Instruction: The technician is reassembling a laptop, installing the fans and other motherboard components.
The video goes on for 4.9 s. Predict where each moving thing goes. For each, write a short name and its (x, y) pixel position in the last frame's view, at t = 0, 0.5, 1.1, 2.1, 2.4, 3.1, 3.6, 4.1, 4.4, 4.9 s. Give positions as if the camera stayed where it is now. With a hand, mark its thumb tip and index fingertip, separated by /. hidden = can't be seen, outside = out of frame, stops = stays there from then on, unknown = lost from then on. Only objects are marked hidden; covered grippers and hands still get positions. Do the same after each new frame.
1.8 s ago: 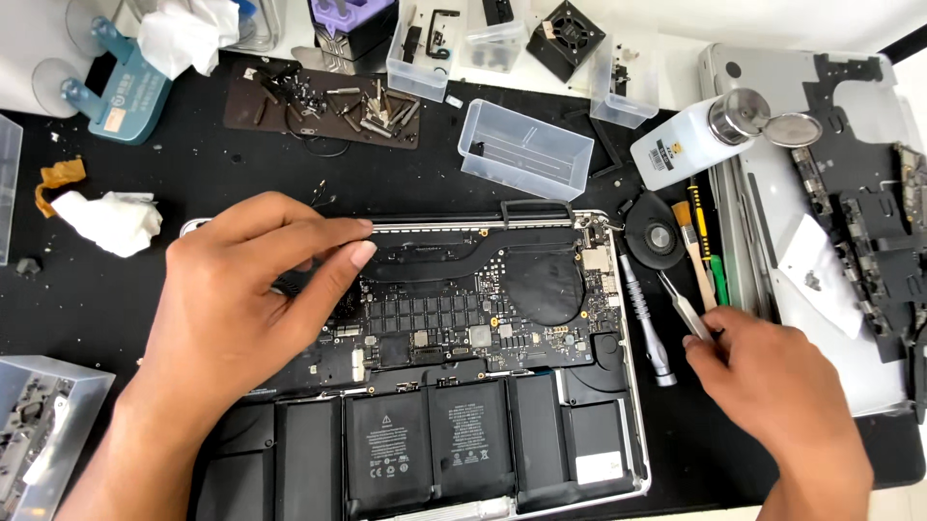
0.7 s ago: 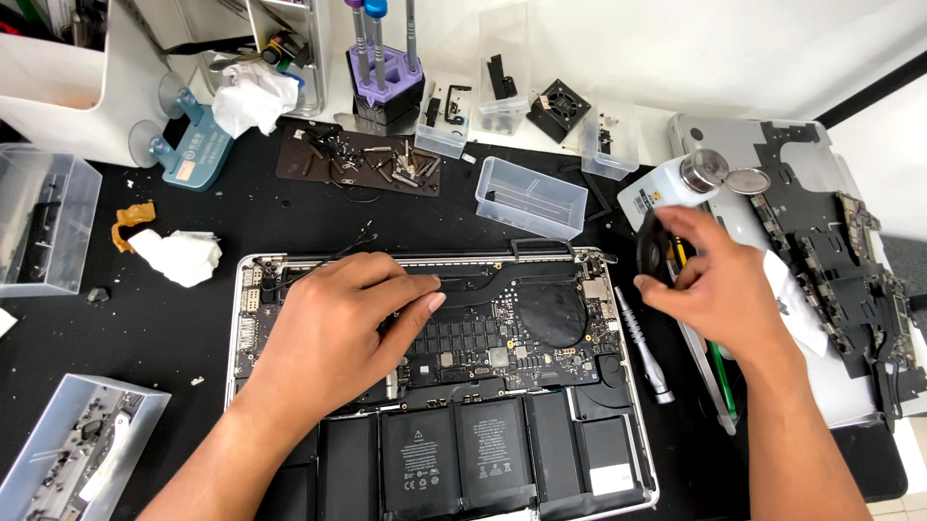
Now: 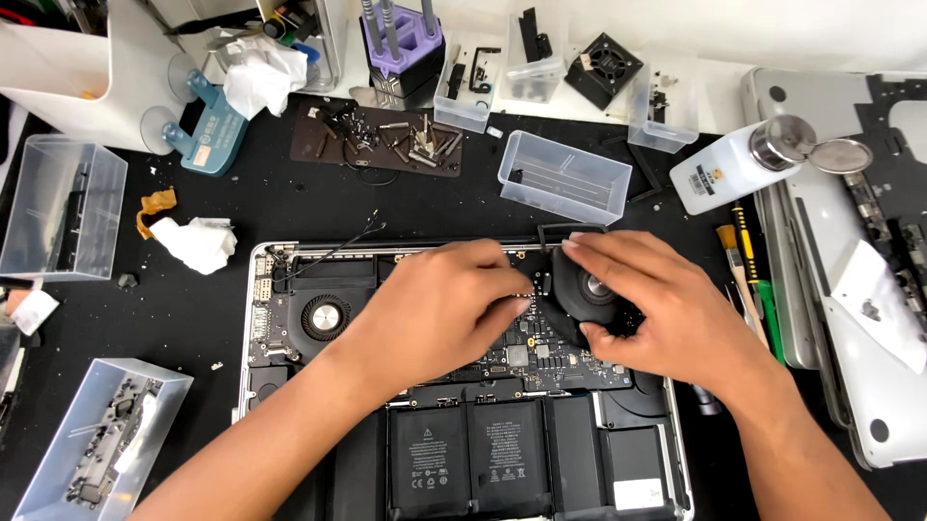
black laptop cooling fan: (591, 285) (584, 301) (585, 305) (584, 307) (587, 309) (584, 308) (585, 301) stops
right hand: (588, 319)/(566, 246) (584, 335)/(561, 273) (580, 330)/(561, 285) (580, 329)/(560, 290) (583, 332)/(563, 289) (582, 333)/(558, 290) (563, 329)/(552, 316) (562, 327)/(552, 328) stops

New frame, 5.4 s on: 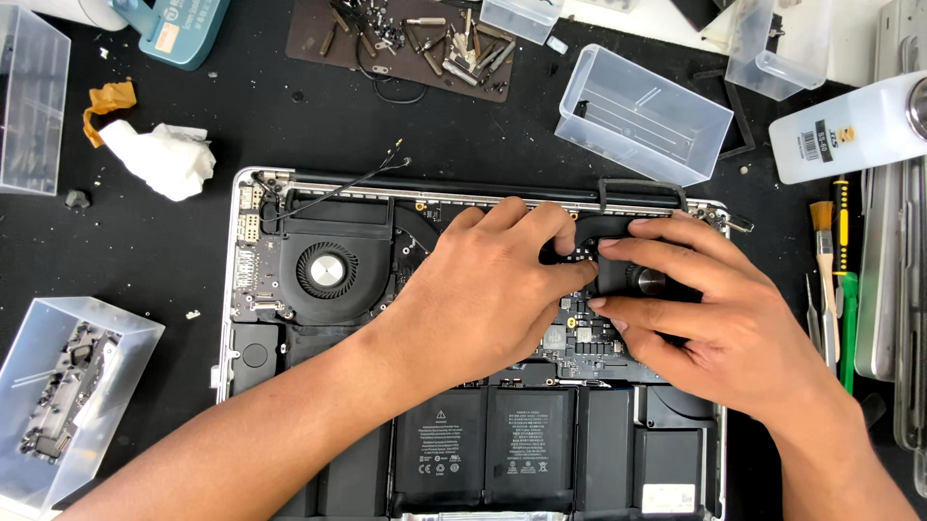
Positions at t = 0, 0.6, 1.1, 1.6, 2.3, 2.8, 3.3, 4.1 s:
silver precision screwdriver: (772, 403) (772, 403) (772, 403) (737, 323) (779, 316) (693, 286) (597, 253) (402, 312)
left hand: (553, 285)/(582, 276) (553, 284)/(585, 275) (290, 263)/(355, 153) (339, 311)/(339, 264) (351, 324)/(337, 271) outside outside outside
right hand: (618, 310)/(602, 312) (610, 330)/(594, 304) (727, 295)/(734, 223) (754, 339)/(755, 307) (771, 354)/(792, 313) unknown

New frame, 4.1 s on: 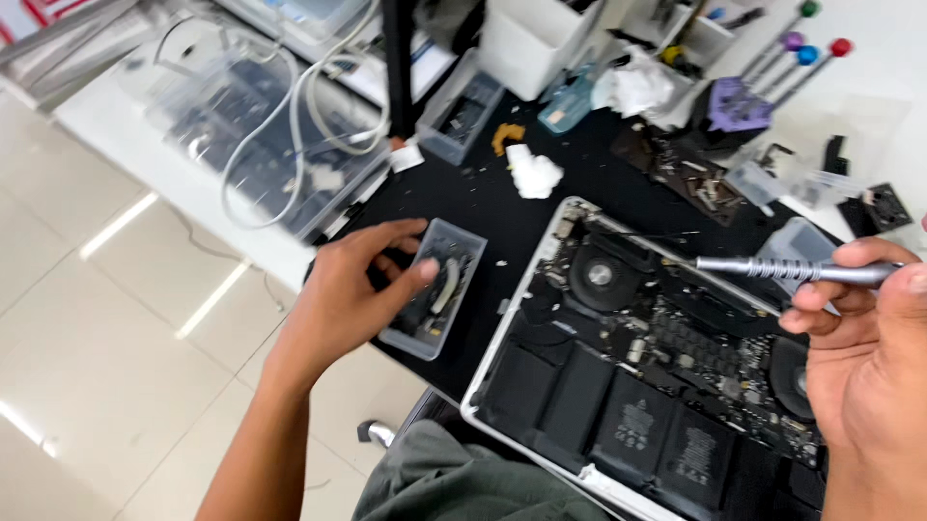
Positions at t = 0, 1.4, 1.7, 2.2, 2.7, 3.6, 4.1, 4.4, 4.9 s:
silver precision screwdriver: (800, 271) (862, 203) (871, 202) (855, 229) (868, 239) (801, 275) (825, 259) (821, 268) (766, 225)
left hand: (431, 266)/(425, 230) (691, 209)/(691, 188) (686, 203)/(687, 192) (716, 247)/(715, 226) (715, 243)/(714, 237) (701, 241)/(691, 242) (700, 243)/(683, 242) (705, 226)/(692, 197) (621, 289)/(600, 259)
right hand: (913, 270)/(894, 233) (850, 213)/(865, 199) (870, 210)/(890, 201) (892, 234)/(897, 222) (897, 252)/(910, 238) (779, 296)/(813, 254) (772, 274)/(873, 236) (785, 278)/(801, 252) (732, 252)/(805, 186)

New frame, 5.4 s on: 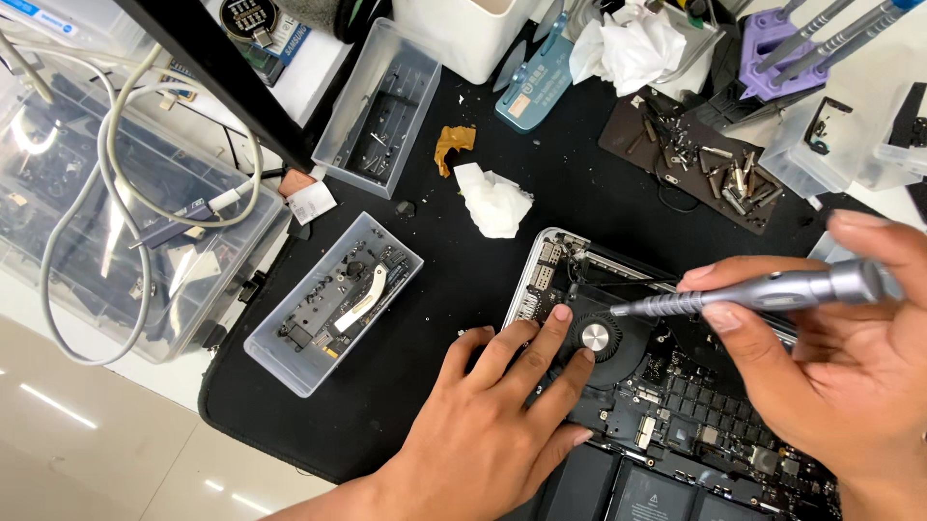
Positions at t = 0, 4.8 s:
silver precision screwdriver: (746, 295) (752, 453)
left hand: (587, 430)/(584, 357) (602, 375)/(595, 323)
right hand: (719, 315)/(819, 234) (844, 461)/(784, 435)

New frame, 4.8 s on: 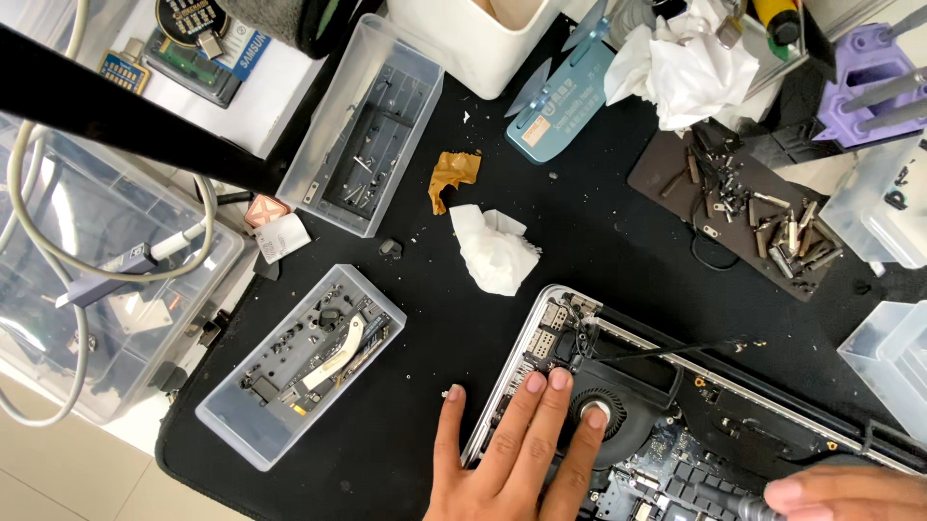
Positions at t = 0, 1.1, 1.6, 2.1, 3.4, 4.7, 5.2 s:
silver precision screwdriver: (756, 508) (827, 479) (821, 488) (775, 489) (896, 473) (670, 345) (663, 347)
thin black antenna cable bundle: (669, 350) (669, 350) (676, 349) (663, 303) (504, 253) (511, 228) (500, 233)
left hand: (606, 470)/(605, 403) outside/(617, 406) outside/(637, 378) (682, 466)/(660, 377) (594, 346)/(598, 313) (553, 318)/(585, 307) (561, 319)/(583, 307)
right hand: outside/(794, 494) outside/(828, 457) (838, 514)/(804, 462) outside/(797, 469) outside/(880, 441) (639, 387)/(634, 304) (630, 378)/(630, 308)

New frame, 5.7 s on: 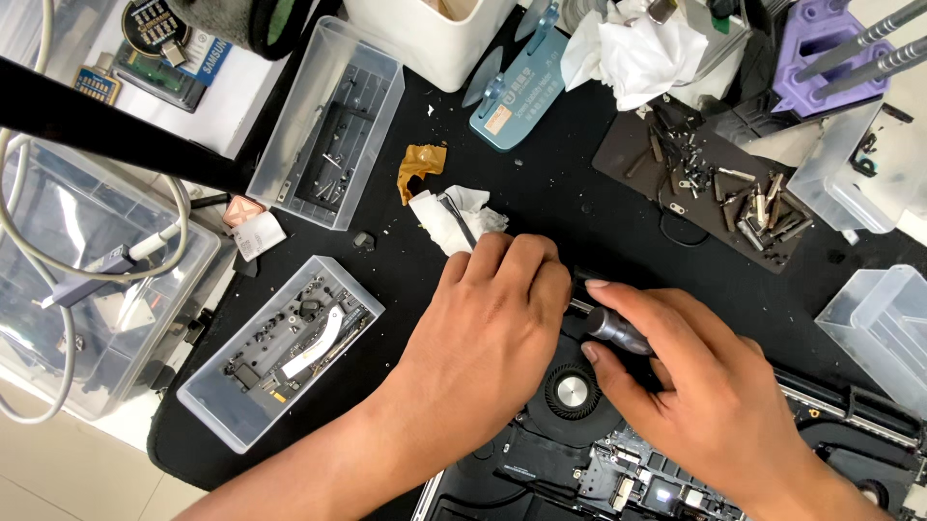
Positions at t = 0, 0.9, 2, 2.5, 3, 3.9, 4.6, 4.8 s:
silver precision screwdriver: (617, 330) (625, 355) (819, 285) outside (833, 361) (636, 375) (635, 398) (628, 374)
thin black antenna cable bundle: (461, 224) (428, 249) (429, 245) (436, 248) (508, 280) (493, 274) (503, 281) (505, 277)
left hand: (530, 308)/(546, 291) (528, 327)/(542, 295) (519, 351)/(538, 312) (551, 365)/(558, 330) (636, 488)/(622, 418) (601, 386)/(584, 398) (609, 394)/(588, 414) (614, 397)/(585, 402)
right hand: (598, 346)/(600, 290) (591, 352)/(600, 301) (789, 297)/(735, 255) outside/(868, 282) outside/(842, 261) (582, 383)/(608, 379) (606, 397)/(631, 428) (599, 386)/(609, 387)

